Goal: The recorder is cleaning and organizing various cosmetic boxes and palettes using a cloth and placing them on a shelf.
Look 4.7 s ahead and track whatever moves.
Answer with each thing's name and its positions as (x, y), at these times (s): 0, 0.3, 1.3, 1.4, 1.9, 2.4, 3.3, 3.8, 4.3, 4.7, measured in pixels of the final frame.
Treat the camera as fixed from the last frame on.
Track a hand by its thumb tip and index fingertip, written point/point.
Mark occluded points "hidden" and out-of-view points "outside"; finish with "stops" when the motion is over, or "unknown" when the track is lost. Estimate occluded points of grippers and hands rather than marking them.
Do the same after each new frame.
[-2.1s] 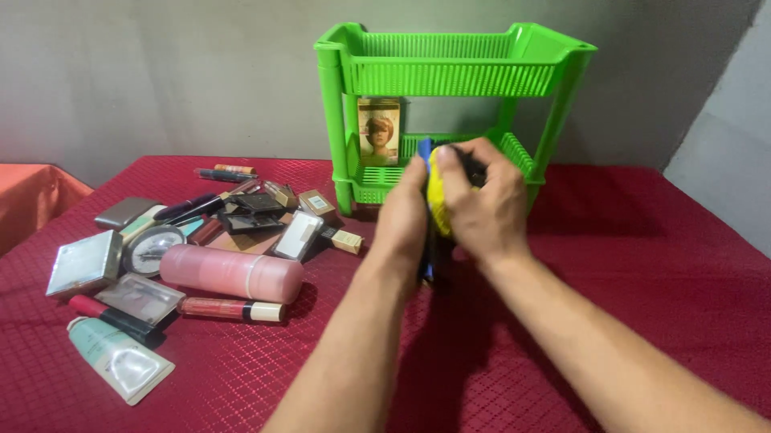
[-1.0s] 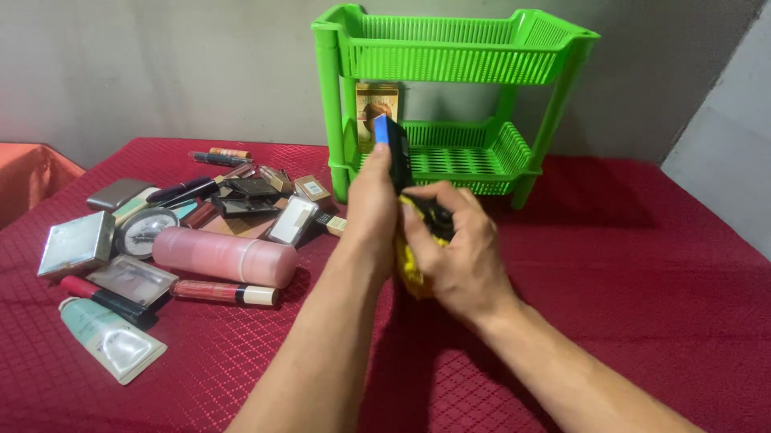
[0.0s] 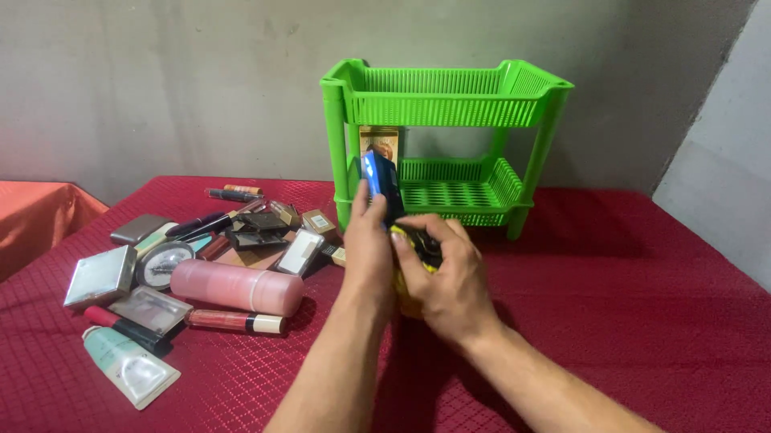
black and blue eyeshadow palette box: (388, 202) (398, 226) (443, 223) (438, 202) (382, 191) (384, 211) (385, 197) (412, 200) (401, 215) (407, 210)
yellow and black cloth: (412, 259) (421, 249) (465, 230) (460, 228) (453, 249) (454, 247) (419, 201) (455, 251) (419, 235) (424, 228)
left hand: (376, 193)/(374, 175) (389, 225)/(392, 209) (437, 241)/(426, 204) (433, 222)/(419, 180) (428, 185)/(396, 178) (406, 198)/(381, 184) (339, 166)/(381, 149) (405, 153)/(361, 170) (387, 179)/(419, 188) (396, 173)/(429, 181)
right hand: (399, 237)/(406, 222) (414, 224)/(422, 210) (481, 195)/(473, 195) (480, 192)/(468, 194) (462, 214)/(455, 217) (446, 212)/(443, 215) (412, 187)/(424, 171) (475, 182)/(421, 195) (419, 197)/(419, 199) (424, 189)/(435, 195)

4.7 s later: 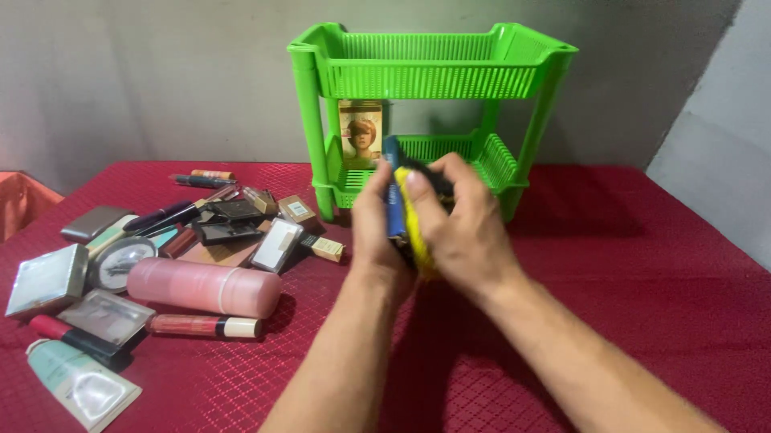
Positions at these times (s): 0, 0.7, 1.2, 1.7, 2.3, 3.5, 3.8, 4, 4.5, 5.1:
black and blue eyeshadow palette box: (396, 198) (409, 201) (412, 204) (413, 204) (393, 219) (413, 246) (405, 233) (402, 208) (357, 188) (392, 237)
yellow and black cloth: (416, 219) (428, 201) (433, 199) (432, 205) (412, 229) (442, 245) (436, 250) (435, 246) (431, 272) (460, 237)
left hand: (383, 156)/(420, 164) (403, 158)/(430, 178) (409, 164)/(438, 176) (410, 168)/(439, 174) (387, 187)/(420, 204) (401, 247)/(405, 213) (400, 243)/(388, 202) (405, 233)/(370, 200) (385, 197)/(342, 187) (421, 251)/(418, 239)
right hand: (416, 174)/(428, 180) (430, 159)/(439, 171) (430, 156)/(439, 168) (429, 157)/(437, 170) (404, 188)/(418, 193) (442, 212)/(435, 212) (433, 216)/(420, 217) (444, 208)/(427, 213) (420, 237)/(406, 240) (459, 230)/(465, 190)

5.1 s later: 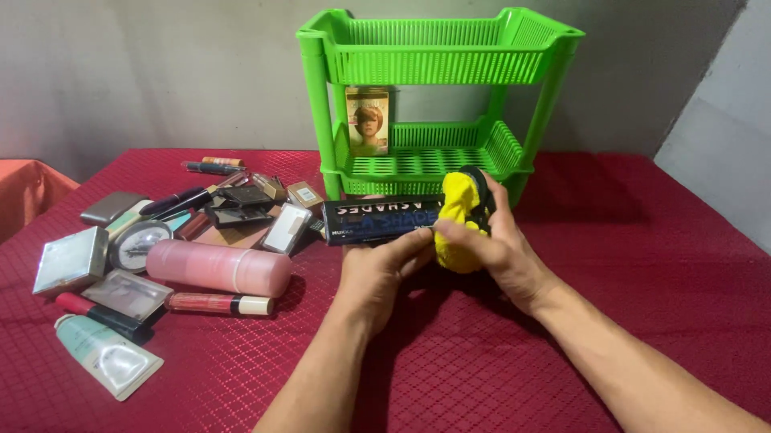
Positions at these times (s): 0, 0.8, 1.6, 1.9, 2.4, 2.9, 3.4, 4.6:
black and blue eyeshadow palette box: (395, 220) (390, 222) (385, 223) (377, 223) (363, 227) (369, 216) (388, 212) (397, 203)
yellow and black cloth: (461, 220) (453, 212) (446, 216) (428, 213) (392, 220) (395, 228) (453, 221) (422, 208)
left hand: (424, 233)/(421, 222) (410, 234)/(412, 221) (407, 235)/(399, 215) (396, 213)/(391, 196) (324, 203)/(390, 188) (339, 197)/(400, 195) (307, 197)/(376, 183) (386, 211)/(394, 190)
right hand: (461, 212)/(467, 174) (439, 225)/(458, 167) (462, 177)/(429, 199) (424, 205)/(439, 167) (372, 224)/(376, 191) (382, 207)/(389, 190) (457, 181)/(457, 182) (419, 194)/(439, 173)

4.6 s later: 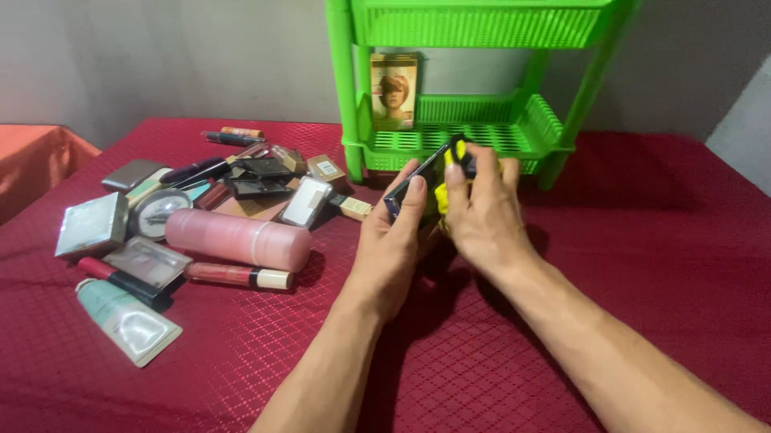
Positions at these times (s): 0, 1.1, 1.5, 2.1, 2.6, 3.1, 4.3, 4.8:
black and blue eyeshadow palette box: (425, 176) (423, 184) (416, 180) (423, 190) (438, 192) (414, 198) (422, 192) (418, 192)
yellow and black cloth: (451, 183) (452, 187) (440, 189) (480, 143) (491, 175) (447, 171) (461, 196) (451, 213)
left hand: (414, 184)/(422, 162) (384, 170)/(420, 158) (384, 168)/(413, 154) (394, 177)/(414, 159) (428, 189)/(428, 171) (386, 182)/(425, 182) (384, 175)/(430, 180) (430, 187)/(441, 181)
right hand: (448, 167)/(471, 145) (443, 189)/(455, 158) (433, 184)/(447, 156) (503, 130)/(542, 94) (505, 144)/(517, 130) (429, 178)/(445, 136) (445, 186)/(457, 138) (449, 191)/(475, 151)

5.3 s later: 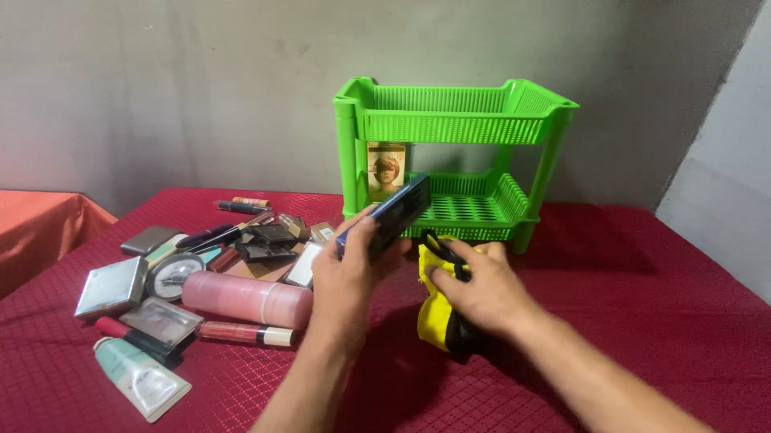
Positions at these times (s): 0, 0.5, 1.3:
black and blue eyeshadow palette box: (388, 216) (439, 212) (359, 228)
yellow and black cloth: (441, 298) (451, 290) (462, 270)
left hand: (365, 222)/(379, 209) (418, 254)/(410, 182) (329, 192)/(345, 195)
right hand: (438, 267)/(448, 233) (489, 192)/(483, 195) (463, 259)/(473, 248)

